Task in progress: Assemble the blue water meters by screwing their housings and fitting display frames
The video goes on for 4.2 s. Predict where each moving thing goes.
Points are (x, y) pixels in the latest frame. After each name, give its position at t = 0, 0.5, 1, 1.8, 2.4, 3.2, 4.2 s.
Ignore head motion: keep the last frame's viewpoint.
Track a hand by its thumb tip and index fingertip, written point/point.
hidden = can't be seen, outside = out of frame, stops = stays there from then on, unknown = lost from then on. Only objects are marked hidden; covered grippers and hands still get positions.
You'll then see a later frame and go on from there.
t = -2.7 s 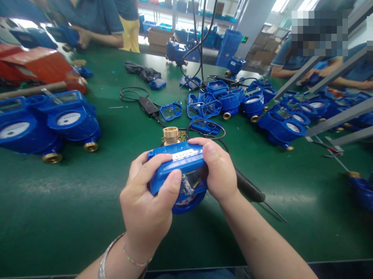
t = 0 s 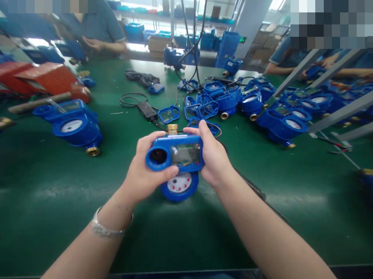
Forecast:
blue water meter with brass fittings: (177, 163) (182, 216) (172, 195) (176, 218) (170, 201) (163, 203) (152, 194)
left hand: (179, 168)/(163, 134) (178, 231)/(156, 189) (172, 214)/(146, 171) (153, 220)/(157, 220) (152, 198)/(164, 198) (161, 210)/(171, 201) (143, 197)/(154, 191)
right hand: (200, 116)/(184, 129) (232, 200)/(200, 170) (209, 161)/(186, 155) (206, 225)/(184, 191) (195, 220)/(186, 214) (170, 220)/(170, 218) (178, 145)/(175, 145)

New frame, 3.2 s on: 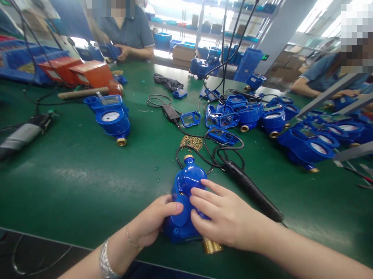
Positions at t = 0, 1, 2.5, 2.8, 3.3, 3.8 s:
blue water meter with brass fittings: (188, 201) (177, 191) stops
small brass screws: hidden (198, 148) (191, 175) (187, 180) (203, 186) (201, 197)
left hand: (188, 207)/(193, 201) (171, 192)/(177, 189) (169, 192)/(177, 190) (168, 191)/(174, 191) stops
right hand: (196, 219)/(194, 216) (200, 150)/(196, 150) (189, 176)/(194, 179) (186, 180)/(189, 180) (207, 179)/(206, 178) (202, 197)/(199, 204)

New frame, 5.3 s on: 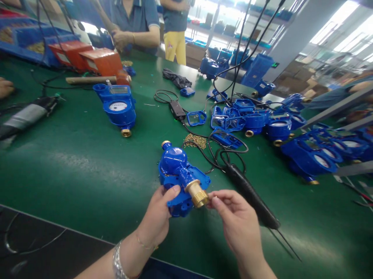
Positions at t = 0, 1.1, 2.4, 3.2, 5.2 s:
blue water meter with brass fittings: (181, 180) (192, 194) (192, 196) (196, 197) (191, 196)
black electric screwdriver: (254, 198) (243, 183) hidden (317, 175) hidden
left hand: (182, 183)/(181, 181) (188, 197)/(188, 192) (188, 197)/(191, 193) (191, 199)/(192, 195) (189, 199)/(189, 193)
right hand: (212, 197)/(213, 196) (241, 189)/(237, 176) unknown

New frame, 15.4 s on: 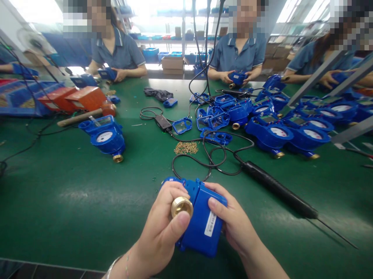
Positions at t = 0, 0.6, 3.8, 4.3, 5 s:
blue water meter with brass fittings: (196, 215) (197, 218) hidden (75, 147) (75, 147)
blue water meter with exposed display: (271, 136) (271, 136) (271, 135) (275, 140) (211, 208)
left hand: (185, 208)/(191, 205) (186, 201)/(190, 210) unknown
right hand: (208, 198)/(201, 185) (209, 201)/(202, 187) (283, 126)/(280, 128) (293, 128)/(287, 130) (223, 206)/(222, 194)

